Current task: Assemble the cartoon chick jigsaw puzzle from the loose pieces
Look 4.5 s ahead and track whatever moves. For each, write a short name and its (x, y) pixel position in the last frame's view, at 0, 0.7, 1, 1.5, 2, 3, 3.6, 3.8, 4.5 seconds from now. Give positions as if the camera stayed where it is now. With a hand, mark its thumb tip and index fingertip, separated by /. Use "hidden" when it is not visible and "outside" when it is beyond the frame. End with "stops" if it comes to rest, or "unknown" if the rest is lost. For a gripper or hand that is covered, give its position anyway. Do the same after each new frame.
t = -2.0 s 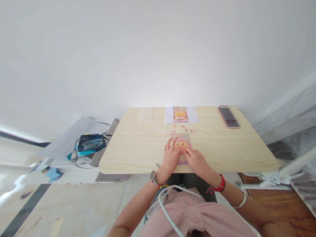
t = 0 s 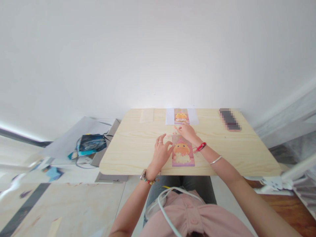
pink and orange jigsaw piece: (176, 128) (175, 135) (177, 147) (179, 154) (178, 152) (180, 155) hidden hidden hidden
left hand: (172, 147)/(172, 145) (170, 145)/(170, 138) (175, 149)/(176, 148) (177, 156)/(178, 154) (177, 154)/(178, 152) (175, 155)/(177, 152) (169, 149)/(170, 147) (164, 143)/(165, 140) (167, 137)/(167, 138)
right hand: (178, 129)/(180, 132) (175, 138)/(176, 137) (179, 150)/(179, 149) (181, 157)/(181, 156) (180, 154)/(180, 154) (182, 157)/(181, 158) (188, 146)/(185, 147) (189, 139)/(187, 142) (181, 139)/(179, 140)

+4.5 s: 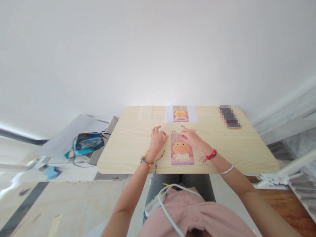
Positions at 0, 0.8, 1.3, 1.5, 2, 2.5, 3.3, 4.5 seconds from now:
left hand: (166, 135)/(166, 136) (170, 142)/(171, 140) (169, 136)/(169, 133) unknown
right hand: (181, 137)/(178, 138) (179, 141)/(179, 140) (199, 137)/(199, 139) (198, 136)/(198, 137) (198, 138)/(198, 139) (194, 135)/(192, 135) (175, 131)/(176, 131) (196, 131)/(197, 132)

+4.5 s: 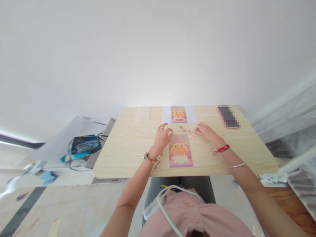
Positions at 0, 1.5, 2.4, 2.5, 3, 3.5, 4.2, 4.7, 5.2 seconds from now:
pale pink jigsaw piece: (194, 130) (184, 139) (180, 145) (180, 147) (176, 156) (177, 157) (177, 158) hidden hidden
left hand: (171, 133)/(172, 132) (181, 139)/(182, 141) (180, 146)/(181, 148) (177, 148)/(178, 148) (173, 158)/(176, 156) (174, 160)/(177, 159) (174, 159)/(177, 159) (174, 159)/(176, 158) (168, 153)/(171, 150)
right hand: (195, 131)/(196, 133) (188, 140)/(187, 141) (185, 147)/(183, 146) (184, 150)/(182, 149) (178, 158)/(179, 158) (179, 159)/(179, 159) (180, 160)/(179, 161) (189, 151)/(186, 151) (195, 138)/(196, 140)

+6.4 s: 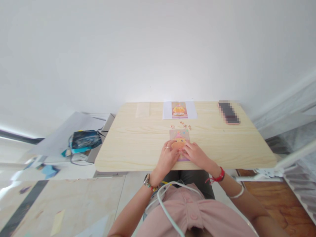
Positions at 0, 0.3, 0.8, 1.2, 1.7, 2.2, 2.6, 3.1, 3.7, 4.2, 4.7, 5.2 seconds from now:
pink patterned jigsaw piece: (172, 127) (172, 127) (172, 127) (172, 127) (172, 126) (173, 128) (180, 139) (186, 149) (185, 152) (185, 152) hidden hidden
left hand: (178, 153)/(179, 153) (178, 152)/(179, 152) (178, 154)/(181, 155) (178, 152)/(180, 152) (166, 140)/(167, 136) (170, 133)/(170, 128) (180, 144)/(180, 142) (185, 152)/(185, 151) (183, 152)/(184, 151) (183, 151)/(183, 152) (170, 146)/(171, 142) (167, 148)/(169, 144)
right hand: (181, 153)/(182, 153) (181, 153)/(182, 153) (182, 153)/(183, 156) (183, 150)/(183, 153) (175, 127)/(172, 126) (175, 128)/(174, 128) (182, 144)/(182, 142) (187, 152)/(187, 151) (187, 152)/(185, 153) (187, 153)/(185, 154) (190, 128)/(192, 129) (193, 129)/(193, 130)

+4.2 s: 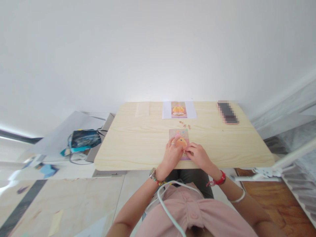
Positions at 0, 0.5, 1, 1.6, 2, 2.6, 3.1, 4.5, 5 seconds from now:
dark pink jigsaw piece: (189, 126) (190, 127) (190, 127) (188, 135) (187, 139) (186, 138) (183, 140) (175, 152) (175, 153)
left hand: (182, 150)/(183, 152) (169, 145)/(171, 141) (167, 147)/(168, 143) (170, 147)/(170, 142) (170, 146)/(171, 142) (177, 145)/(180, 142) (181, 145)/(181, 142) (171, 152)/(173, 153) (171, 153)/(173, 154)
right hand: (186, 152)/(184, 154) (190, 128)/(192, 129) (192, 128)/(193, 130) (188, 138)/(188, 138) (187, 141)/(187, 140) (187, 140)/(185, 140) (186, 142)/(182, 141) (178, 155)/(177, 155) (178, 156)/(176, 156)

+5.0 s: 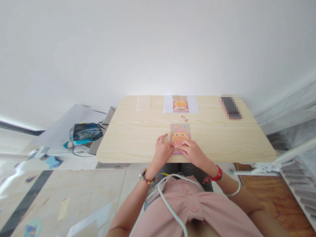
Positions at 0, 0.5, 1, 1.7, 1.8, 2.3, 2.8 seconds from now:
left hand: (172, 147)/(173, 148) (172, 146)/(173, 145) (171, 151)/(173, 141) (170, 146)/(172, 136) (171, 142)/(172, 133) (177, 123)/(179, 119) (184, 122)/(184, 120)
right hand: (179, 151)/(176, 150) (181, 155)/(178, 151) (189, 152)/(187, 138) (192, 122)/(190, 120) (190, 121)/(188, 120) (186, 121)/(185, 120) (186, 122)/(186, 121)

